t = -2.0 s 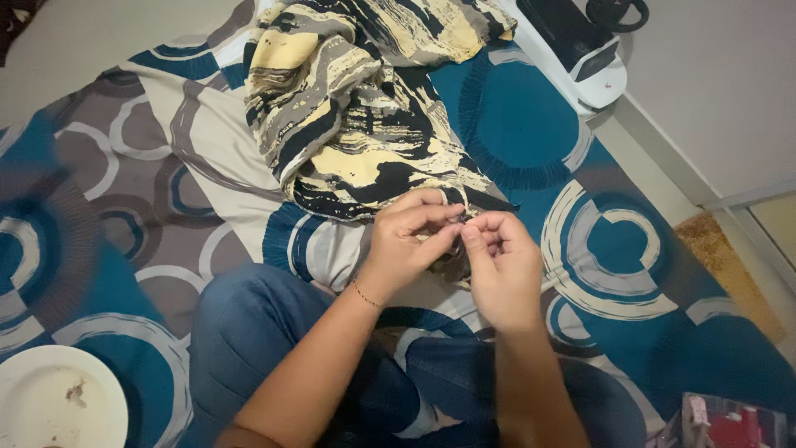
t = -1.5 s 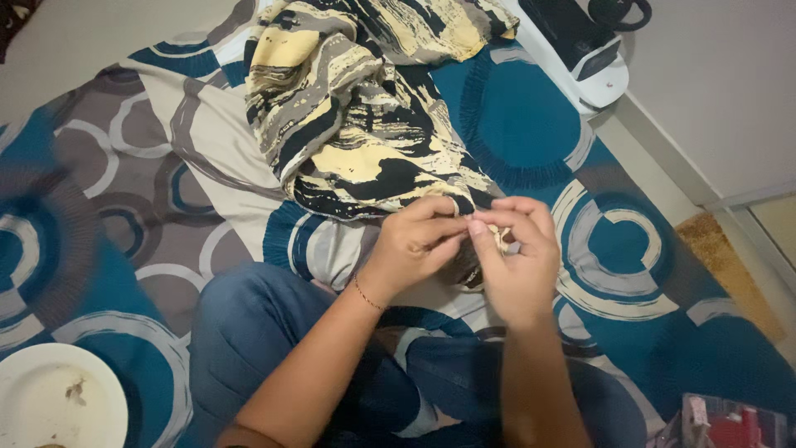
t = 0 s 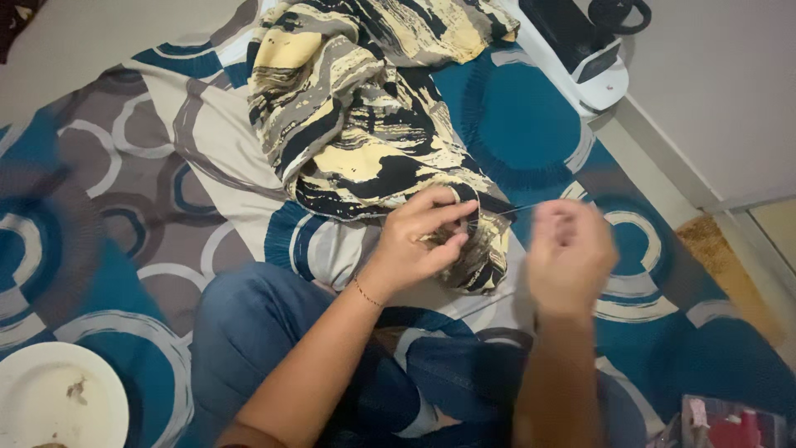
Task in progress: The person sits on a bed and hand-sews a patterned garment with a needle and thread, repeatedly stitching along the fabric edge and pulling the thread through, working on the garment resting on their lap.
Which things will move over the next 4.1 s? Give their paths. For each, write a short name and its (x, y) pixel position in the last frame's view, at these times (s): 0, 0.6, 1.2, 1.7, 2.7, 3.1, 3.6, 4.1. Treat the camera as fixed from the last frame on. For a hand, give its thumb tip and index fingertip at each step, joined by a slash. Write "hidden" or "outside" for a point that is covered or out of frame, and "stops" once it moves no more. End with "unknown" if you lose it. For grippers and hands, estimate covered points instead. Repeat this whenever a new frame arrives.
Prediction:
right hand: (543, 213)/(550, 212) (474, 228)/(487, 220) (578, 208)/(590, 222) (541, 228)/(547, 210) (500, 228)/(507, 208) (500, 224)/(509, 221) (536, 223)/(523, 193) (506, 220)/(492, 213)

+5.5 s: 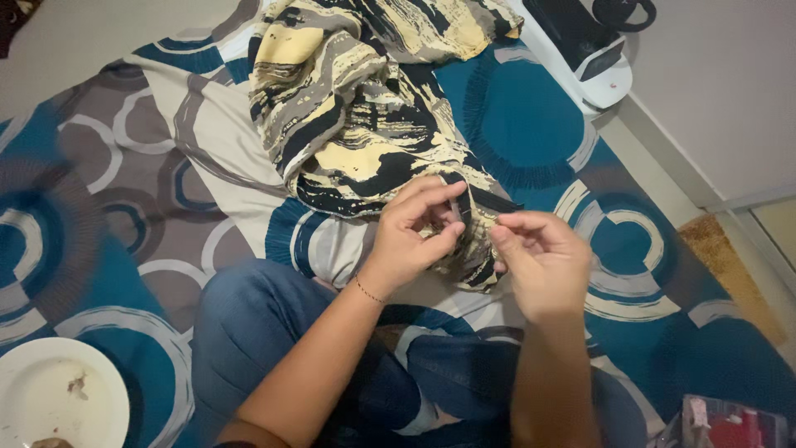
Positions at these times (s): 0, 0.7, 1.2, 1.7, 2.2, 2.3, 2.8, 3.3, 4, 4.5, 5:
yellow, black and grey patterned garment: (371, 122) (370, 123) (371, 121) (381, 115) (391, 111) (393, 110) (400, 111) (401, 112) (395, 114) (388, 116) (386, 113)
sewing needle with thread: (471, 207) (472, 210) (466, 218) (468, 220) (464, 220) (466, 221) (482, 217) (483, 210) (483, 217) stops
left hand: (458, 228)/(463, 188) (457, 228)/(463, 185) (459, 228)/(465, 189) (458, 232)/(466, 196) (455, 231)/(458, 191) (456, 232)/(459, 192) (464, 237)/(471, 218) (466, 232)/(474, 196) (466, 242)/(477, 205) stops
right hand: (497, 229)/(501, 217) (472, 241)/(474, 232) (472, 236)/(474, 231) (469, 234)/(470, 232) (472, 234)/(472, 234) (474, 234)/(474, 233) (475, 231)/(481, 217) (641, 237)/(634, 238) (565, 216)/(569, 212) (480, 234)/(487, 222) (555, 212)/(563, 198)

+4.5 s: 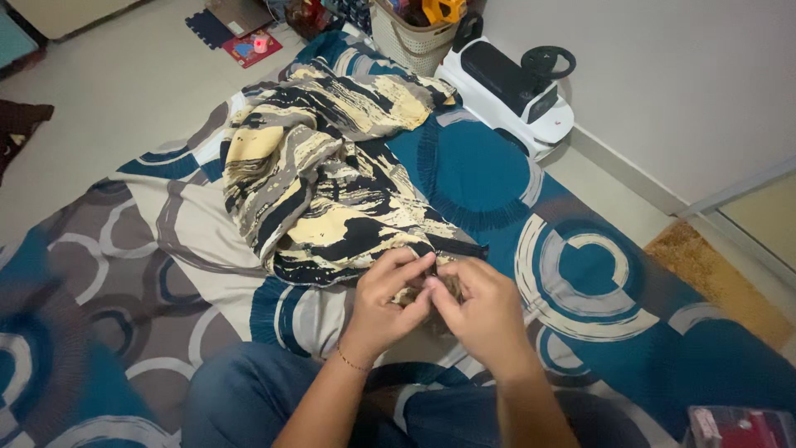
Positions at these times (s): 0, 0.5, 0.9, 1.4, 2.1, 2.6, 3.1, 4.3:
sewing needle with thread: (435, 269) (438, 269) (437, 269) (436, 269) (440, 272) (426, 258) (420, 255) (428, 277)
left hand: (431, 289)/(432, 255) (429, 292)/(434, 257) (426, 291)/(431, 257) (427, 292)/(431, 258) (430, 296)/(437, 261) (423, 286)/(422, 252) (417, 280)/(409, 241) (422, 280)/(415, 246)
right hand: (436, 281)/(442, 269) (502, 251)/(507, 238) (444, 281)/(450, 275) (447, 282)/(451, 263) (524, 239)/(535, 242) (469, 267)/(457, 255) (430, 288)/(431, 274) (434, 290)/(433, 286)

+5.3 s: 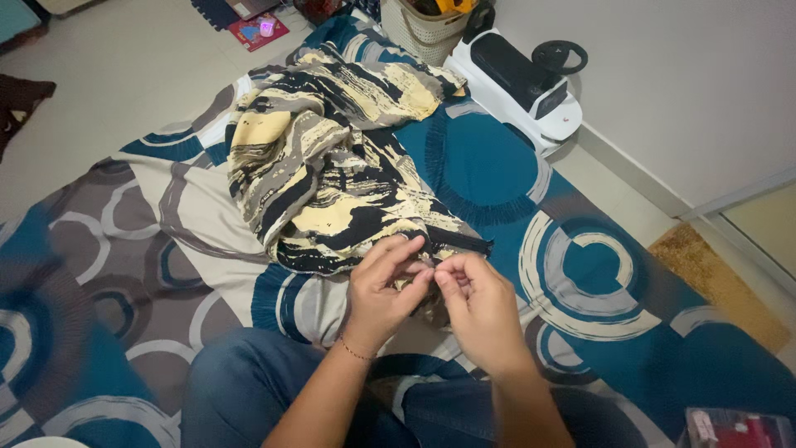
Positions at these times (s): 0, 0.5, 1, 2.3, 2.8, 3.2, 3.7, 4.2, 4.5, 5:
left hand: (426, 274)/(419, 241) (428, 277)/(427, 262) (425, 273)/(422, 242) (430, 280)/(432, 249) (431, 281)/(434, 251) (429, 281)/(434, 250) (423, 275)/(425, 244) (431, 280)/(434, 250) stops
right hand: (438, 273)/(440, 272) (436, 272)/(441, 259) (682, 265)/(665, 271) (511, 246)/(516, 243) (454, 275)/(458, 257) (516, 250)/(521, 250) (641, 250)/(655, 245) (443, 273)/(451, 265) (517, 247)/(525, 249) (546, 251)/(535, 232)

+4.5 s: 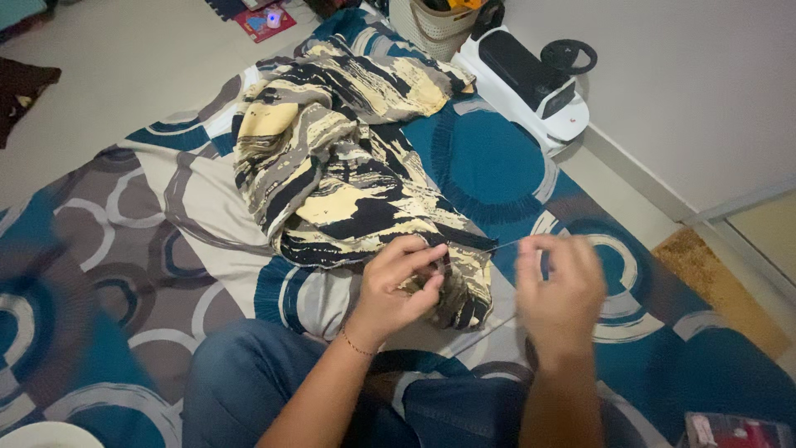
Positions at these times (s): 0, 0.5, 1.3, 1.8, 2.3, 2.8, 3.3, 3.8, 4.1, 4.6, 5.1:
left hand: (438, 279)/(442, 248) (438, 280)/(440, 245) (427, 268)/(424, 236) (429, 268)/(428, 241) (431, 273)/(433, 248) (426, 267)/(424, 238) (428, 271)/(426, 261) (430, 269)/(429, 249) (432, 269)/(431, 243) (433, 276)/(436, 248) (435, 280)/(441, 249)
right hand: (526, 246)/(534, 249) (555, 251)/(544, 232) (440, 277)/(445, 271) (442, 277)/(443, 274) (442, 274)/(441, 273) (439, 272)/(439, 272) (438, 269)/(441, 263) (532, 269)/(517, 263) (545, 259)/(549, 249) (471, 259)/(477, 256) (456, 269)/(462, 267)

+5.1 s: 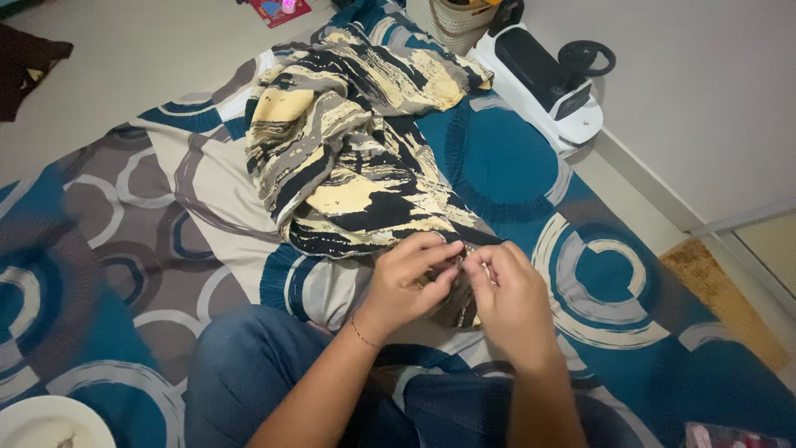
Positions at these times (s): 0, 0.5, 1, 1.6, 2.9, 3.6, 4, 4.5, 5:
left hand: (448, 274)/(456, 243) (445, 270)/(452, 241) (449, 272)/(456, 242) (447, 273)/(457, 244) (441, 261)/(441, 233) (444, 266)/(446, 241) (444, 272)/(452, 248) (444, 267)/(447, 239) (444, 265)/(442, 247)
right hand: (470, 264)/(476, 262) (552, 251)/(560, 244) (474, 262)/(480, 261) (585, 241)/(591, 250) (459, 271)/(461, 262) (459, 272)/(461, 268) (459, 274)/(462, 271) (457, 269)/(460, 268) (456, 265)/(458, 265)

